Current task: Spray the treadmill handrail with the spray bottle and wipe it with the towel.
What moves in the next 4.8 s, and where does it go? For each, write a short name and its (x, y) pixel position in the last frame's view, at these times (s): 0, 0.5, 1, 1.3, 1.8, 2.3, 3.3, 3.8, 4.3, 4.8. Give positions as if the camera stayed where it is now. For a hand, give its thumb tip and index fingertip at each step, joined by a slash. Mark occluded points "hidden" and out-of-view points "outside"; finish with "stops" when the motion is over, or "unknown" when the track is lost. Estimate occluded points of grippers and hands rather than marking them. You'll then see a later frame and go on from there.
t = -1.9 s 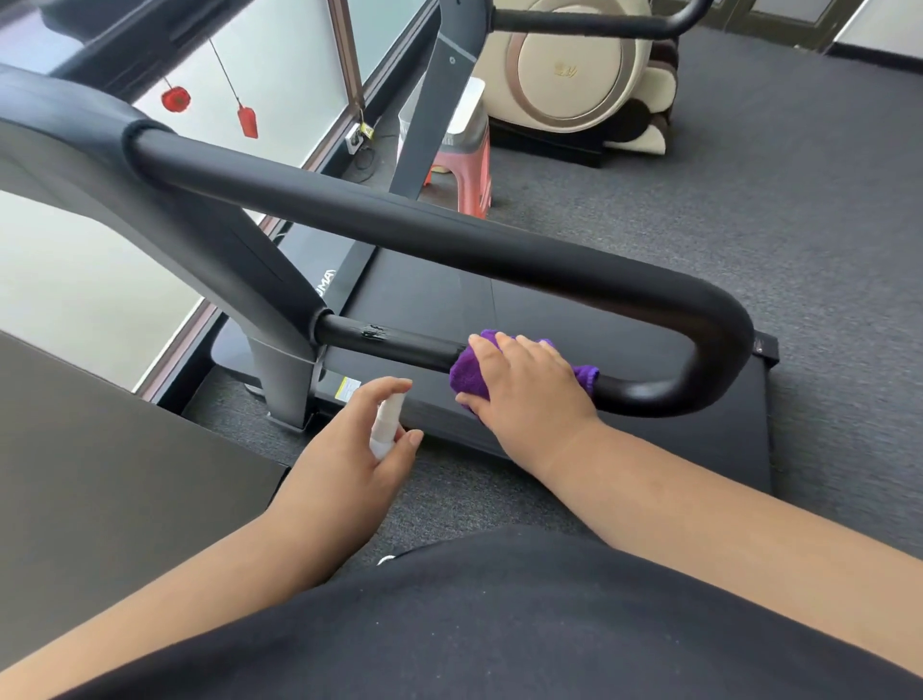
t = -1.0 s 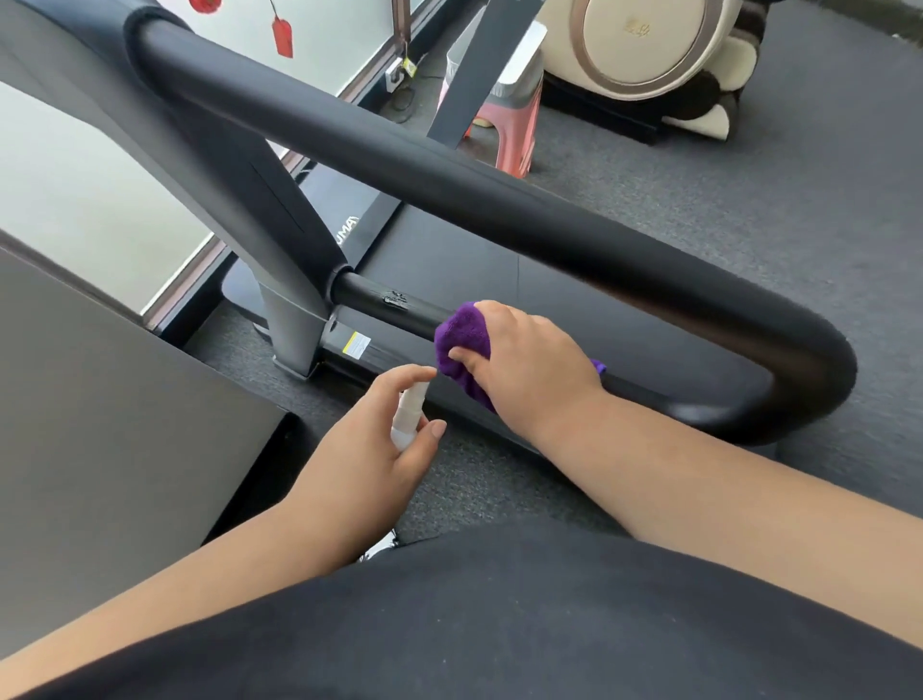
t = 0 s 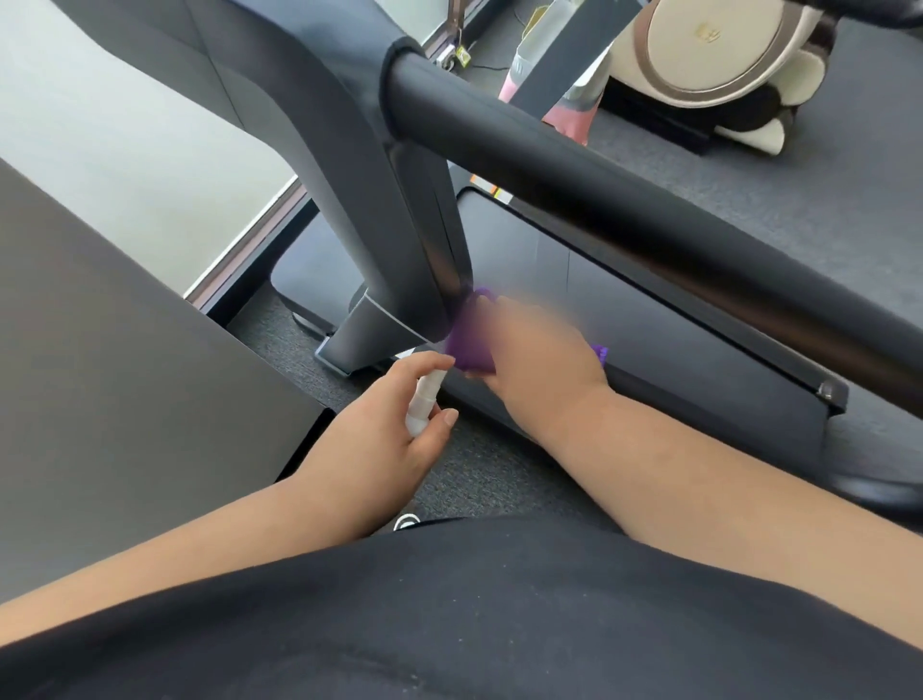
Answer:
small white spray bottle: (423, 404) (391, 384) (408, 380) (393, 376) (389, 382) (451, 389) (551, 424) (563, 466) (599, 498) (565, 482)
purple towel: (479, 335) (495, 345) (528, 362) (470, 331) (483, 345) (523, 352) (716, 450) outside outside (672, 434)
left hand: (453, 416)/(452, 370) (423, 397)/(422, 348) (438, 396)/(437, 340) (424, 391)/(425, 336) (420, 400)/(425, 346) (477, 413)/(495, 368) (574, 450)/(597, 398) (582, 492)/(619, 451) (619, 523)/(664, 484) (583, 507)/(631, 470)
right hand: (466, 367)/(485, 294) (490, 375)/(482, 302) (527, 396)/(498, 330) (458, 345)/(489, 308) (463, 346)/(500, 329) (516, 371)/(534, 333) (707, 481)/(730, 447) (835, 521)/(828, 485) (895, 520)/(855, 467) (638, 479)/(667, 401)

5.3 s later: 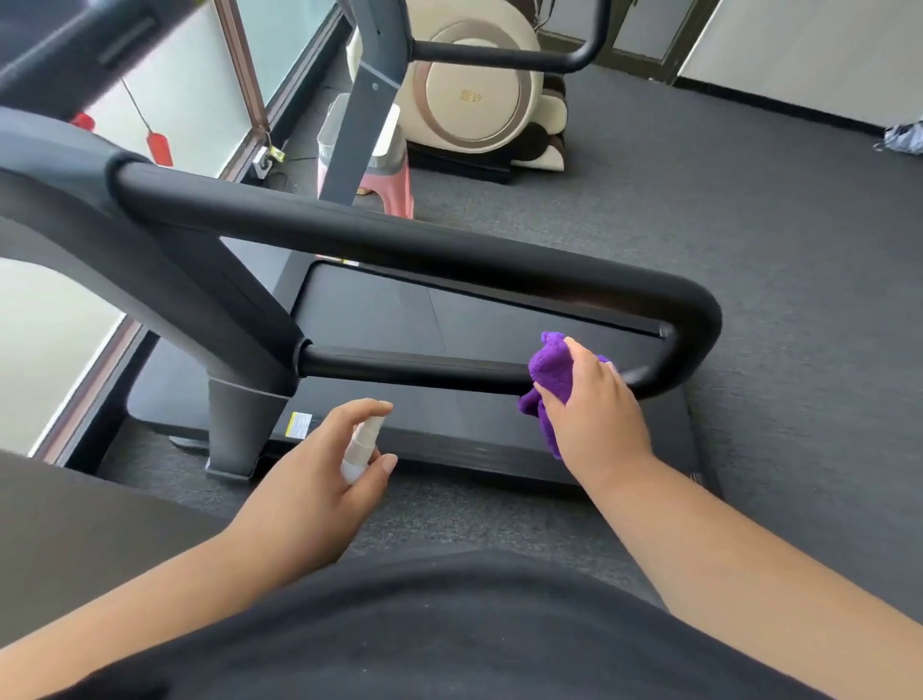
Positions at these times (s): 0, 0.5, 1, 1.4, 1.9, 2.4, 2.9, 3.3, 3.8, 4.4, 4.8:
small white spray bottle: (359, 450) (304, 461) (233, 478) (208, 480) (236, 435) (368, 397) (541, 441) (633, 475) outside (822, 54) outside
purple towel: (552, 385) (433, 365) (308, 371) (333, 348) (328, 368) (435, 380) (553, 394) (635, 480) (859, 401) (764, 135) (664, 36)
left hand: (391, 467)/(392, 417) (339, 475)/(337, 424) (273, 483)/(259, 428) (245, 482)/(228, 430) (278, 437)/(260, 385) (402, 410)/(401, 359) (559, 450)/(577, 405) (644, 476)/(664, 438) outside (834, 38)/outside outside
right hand: (547, 376)/(552, 340) (423, 383)/(440, 335) (299, 386)/(296, 330) (312, 307)/(330, 288) (321, 382)/(326, 349) (446, 410)/(436, 366) (574, 420)/(543, 366) (659, 483)/(626, 449) (847, 381)/(835, 337) (762, 100)/(756, 65) outside

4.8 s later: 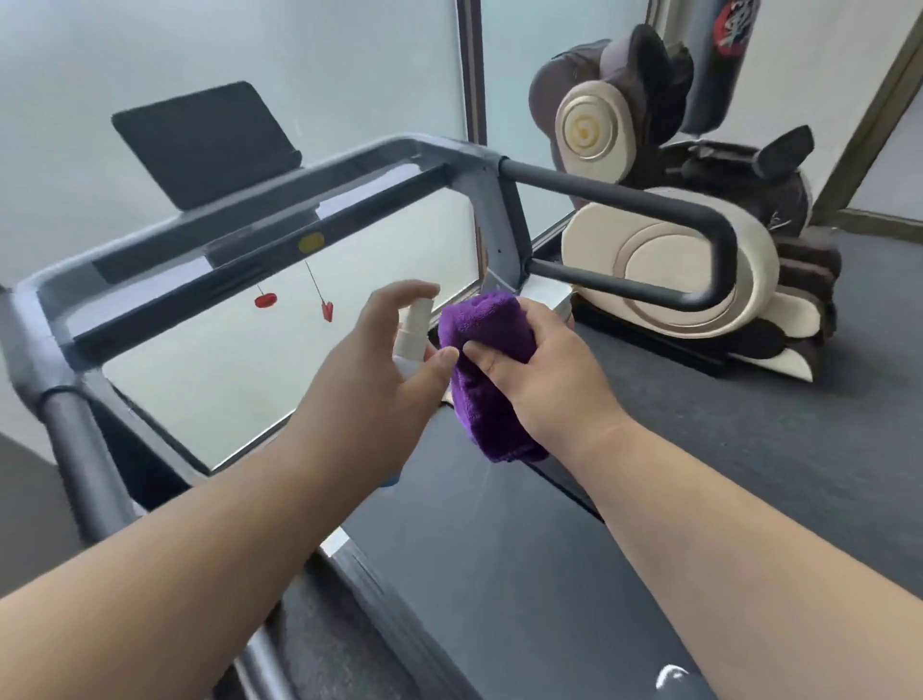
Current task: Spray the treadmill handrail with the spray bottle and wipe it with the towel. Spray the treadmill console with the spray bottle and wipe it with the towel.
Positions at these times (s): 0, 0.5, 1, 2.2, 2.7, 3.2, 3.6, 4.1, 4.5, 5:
small white spray bottle: (408, 355) (543, 275) (489, 190) (244, 163) (258, 186) (247, 185) (228, 196) (203, 218) (161, 237) (112, 265)
purple towel: (492, 378) (619, 245) (542, 206) (305, 162) (276, 149) (291, 186) (274, 220) (261, 222) (194, 256) (147, 278)
left hand: (451, 350)/(440, 295) (564, 271)/(541, 222) (526, 178)/(468, 138) (267, 170)/(243, 140) (263, 180)/(238, 163) (257, 188)/(231, 164) (240, 200)/(211, 174) (218, 221)/(186, 194) (180, 240)/(142, 210) (132, 269)/(85, 235)
right hand: (467, 343)/(486, 304) (591, 220)/(585, 198) (508, 184)/(497, 166) (311, 150)/(312, 157) (289, 150)/(285, 139) (290, 181)/(271, 183) (283, 229)/(250, 228) (269, 239)/(244, 238) (203, 291)/(158, 270) (159, 316)/(112, 289)

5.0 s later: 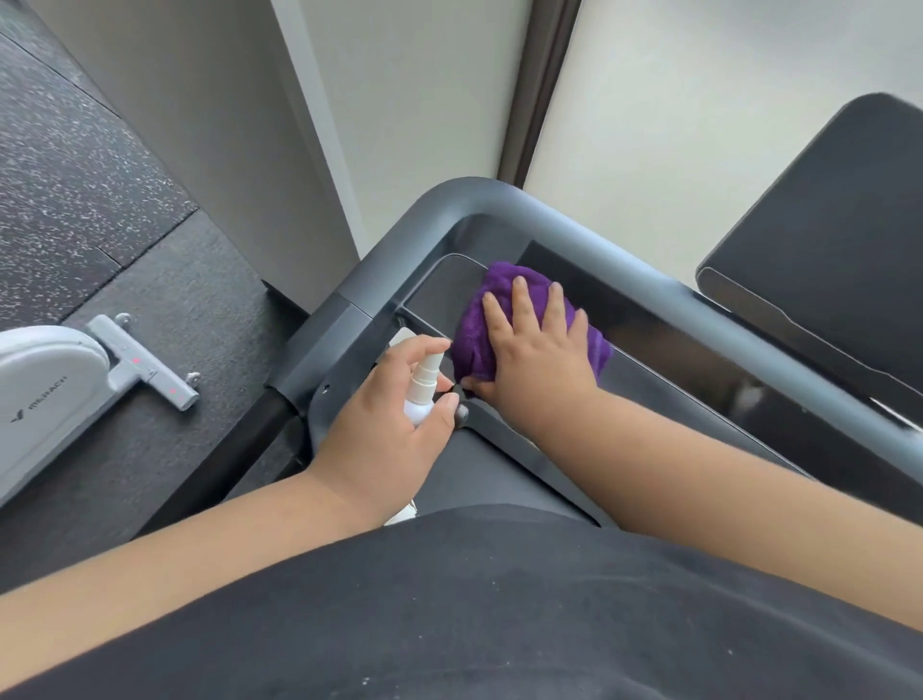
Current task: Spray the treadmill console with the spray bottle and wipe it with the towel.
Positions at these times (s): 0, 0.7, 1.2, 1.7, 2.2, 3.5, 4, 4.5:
small white spray bottle: (420, 401) (375, 383) (351, 364) (360, 362) (379, 358) (718, 531) (791, 583) (922, 654)
purple towel: (522, 323) (477, 294) (470, 300) (478, 318) (511, 361) (794, 528) (782, 514) outside
left hand: (448, 397)/(451, 347) (407, 383)/(403, 332) (387, 366)/(381, 313) (393, 366)/(390, 310) (408, 368)/(418, 315) (725, 541)/(801, 514) (788, 585)/(882, 567) (908, 659)/outside
right hand: (461, 375)/(493, 290) (415, 340)/(448, 259) (419, 342)/(446, 266) (431, 361)/(450, 281) (466, 403)/(488, 328) (760, 535)/(784, 476) (734, 516)/(763, 458) (892, 628)/(916, 567)

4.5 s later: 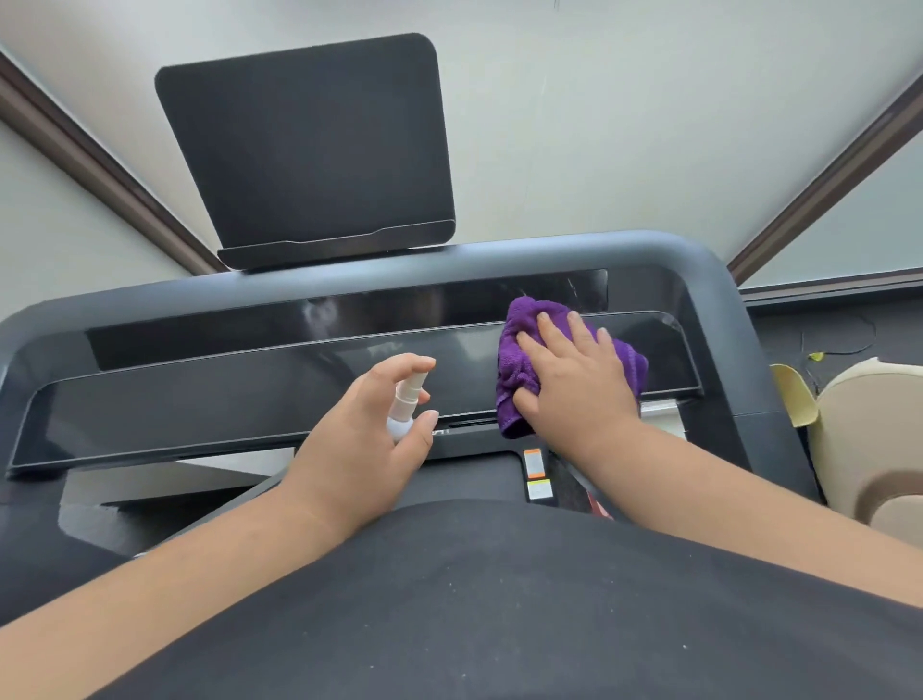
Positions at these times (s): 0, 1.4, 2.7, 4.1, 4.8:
small white spray bottle: (401, 417) (449, 406) outside (124, 408) (427, 360)
purple towel: (560, 364) (600, 358) (182, 406) (193, 515) (421, 504)
left hand: (431, 421)/(439, 371) (477, 411)/(490, 360) (9, 547)/outside (139, 409)/(129, 368) (431, 366)/(440, 331)
right hand: (520, 388)/(520, 332) (582, 391)/(559, 343) (139, 468)/(125, 386) (211, 538)/(172, 477) (428, 519)/(401, 459)

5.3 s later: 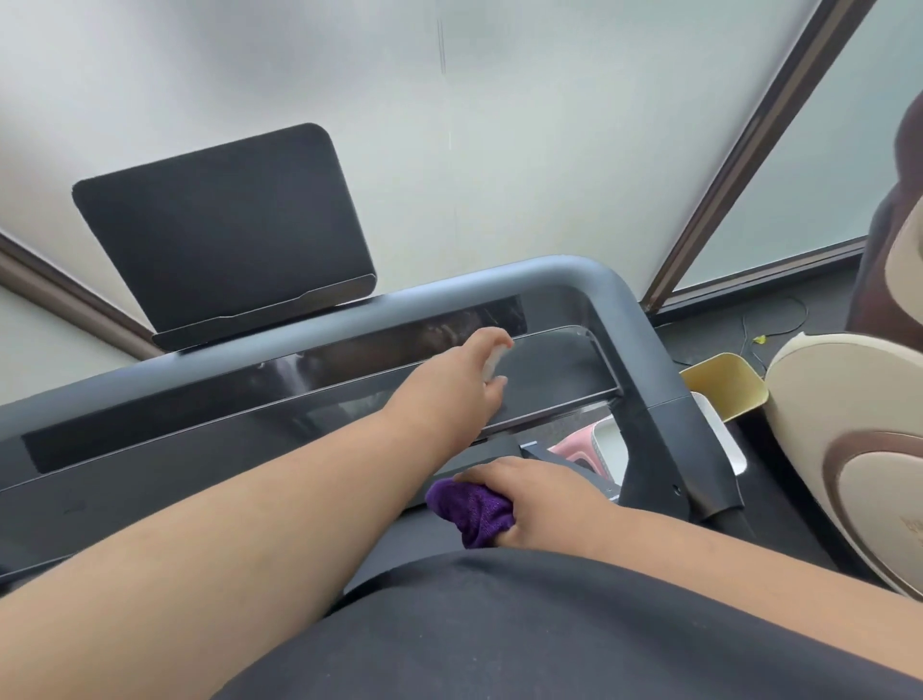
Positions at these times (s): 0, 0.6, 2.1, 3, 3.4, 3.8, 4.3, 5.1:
small white spray bottle: (492, 365) (411, 409) (357, 505) (350, 499) (349, 491) (305, 520) (265, 549) (122, 589)
purple towel: (472, 511) (537, 434) (429, 407) (525, 370) (437, 395) (413, 395) (407, 413) (249, 444)
left hand: (498, 371)/(503, 340) (432, 411)/(422, 364) (374, 513)/(367, 438) (368, 507)/(362, 436) (365, 499)/(357, 427) (326, 528)/(312, 454) (289, 554)/(264, 483) (157, 588)/(117, 520)
right hand: (472, 520)/(447, 470) (526, 452)/(521, 392) (401, 447)/(379, 392) (496, 406)/(484, 352) (417, 436)/(400, 376) (379, 439)/(374, 372) (382, 462)/(377, 395) (220, 471)/(212, 418)

